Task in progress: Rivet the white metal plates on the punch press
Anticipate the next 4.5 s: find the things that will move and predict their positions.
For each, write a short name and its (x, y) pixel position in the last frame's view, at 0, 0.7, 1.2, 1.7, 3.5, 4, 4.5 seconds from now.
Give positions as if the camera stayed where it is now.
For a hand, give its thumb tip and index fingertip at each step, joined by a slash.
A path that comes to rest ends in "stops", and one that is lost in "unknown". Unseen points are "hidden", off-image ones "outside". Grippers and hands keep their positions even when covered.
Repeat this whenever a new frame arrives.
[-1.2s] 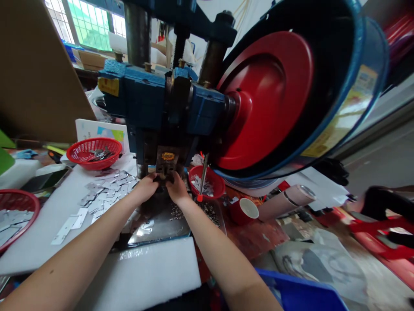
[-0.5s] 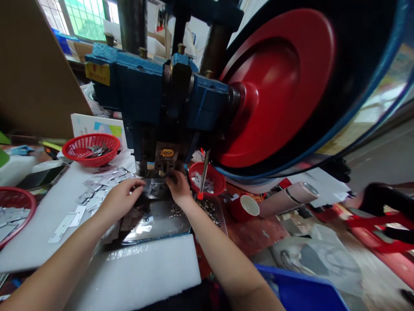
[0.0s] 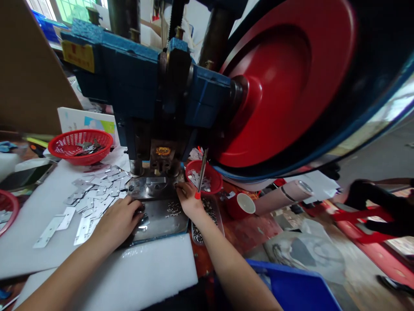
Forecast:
left hand: (142, 211)/(142, 209) (138, 202)/(141, 199) (142, 181)/(142, 180) (151, 175)/(152, 175) (126, 213)/(122, 209) (128, 209)/(127, 207) (126, 203)/(128, 200)
right hand: (178, 188)/(173, 187) (171, 182)/(168, 185) (153, 188)/(154, 182) (160, 185)/(157, 180) (162, 178)/(164, 177) (179, 203)/(175, 201) (169, 198)/(166, 200)

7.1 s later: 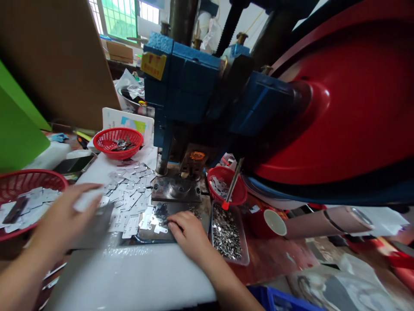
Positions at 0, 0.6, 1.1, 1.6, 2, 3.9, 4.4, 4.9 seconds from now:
white metal plate: hidden hidden (165, 212) (178, 182) (181, 179) hidden hidden hidden
right hand: (171, 223)/(166, 221) (171, 221)/(166, 220) (172, 207)/(164, 212) (185, 183)/(182, 181) (184, 181)/(183, 175) unknown

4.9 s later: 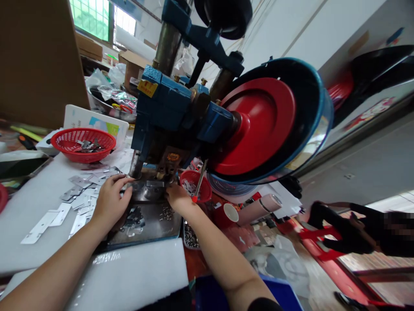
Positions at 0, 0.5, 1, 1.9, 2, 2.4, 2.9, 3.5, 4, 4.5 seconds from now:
small shiny metal bracket: hidden hidden hidden hidden hidden hidden hidden (125, 217) (142, 191) (152, 181)
left hand: (130, 185)/(132, 179) (130, 184)/(132, 179) (130, 185)/(132, 178) (133, 184)/(134, 176) (133, 182)/(133, 175) (132, 206)/(132, 204) (123, 222)/(124, 215) (124, 221)/(125, 217) (138, 192)/(140, 190) (149, 178)/(148, 178)
right hand: (167, 194)/(166, 194) (170, 191)/(165, 189) (170, 193)/(166, 192) (170, 207)/(164, 206) (168, 207)/(163, 206) (167, 207)/(165, 209) (171, 202)/(167, 202) (159, 182)/(156, 182) (158, 185)/(155, 184) (157, 184)/(156, 186)

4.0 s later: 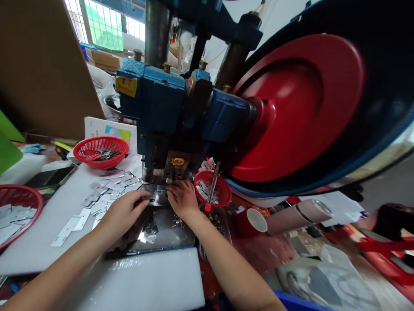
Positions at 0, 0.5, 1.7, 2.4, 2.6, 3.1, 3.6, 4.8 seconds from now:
small shiny metal bracket: (151, 197) (162, 186) hidden hidden hidden hidden hidden hidden
left hand: (147, 199)/(150, 196) (158, 184)/(158, 183) (161, 184)/(162, 181) (126, 188)/(126, 186) (121, 190)/(122, 188) (119, 206)/(116, 205) unknown
right hand: (168, 190)/(165, 189) (166, 190)/(166, 191) (166, 193)/(166, 189) (208, 205)/(200, 198) (207, 200)/(197, 196) (182, 185)/(182, 186) (180, 213)/(177, 214) (171, 191)/(167, 189)

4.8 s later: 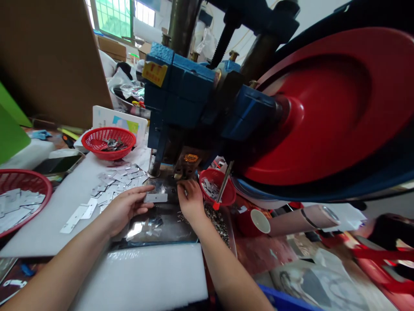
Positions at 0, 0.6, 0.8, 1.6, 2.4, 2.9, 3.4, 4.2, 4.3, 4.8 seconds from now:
white metal plate: (156, 198) (163, 204) (166, 206) (79, 199) hidden hidden hidden hidden hidden hidden
white metal plate: hidden hidden hidden hidden (126, 228) (151, 241) (154, 235) (146, 245) (152, 233) (160, 225)
left hand: (147, 195)/(152, 186) (161, 207)/(163, 190) (159, 207)/(162, 190) (93, 197)/(92, 192) (119, 222)/(115, 225) (140, 238)/(139, 238) (146, 231)/(144, 230) (131, 234)/(132, 234) (128, 215)/(124, 213) (117, 204)/(113, 207)
right hand: (178, 186)/(174, 184) (173, 209)/(169, 205) (171, 210)/(169, 205) (177, 218)/(172, 215) (142, 245)/(141, 227) (158, 247)/(159, 230) (162, 239)/(162, 221) (154, 251)/(152, 244) (159, 243)/(157, 234) (167, 232)/(167, 221)

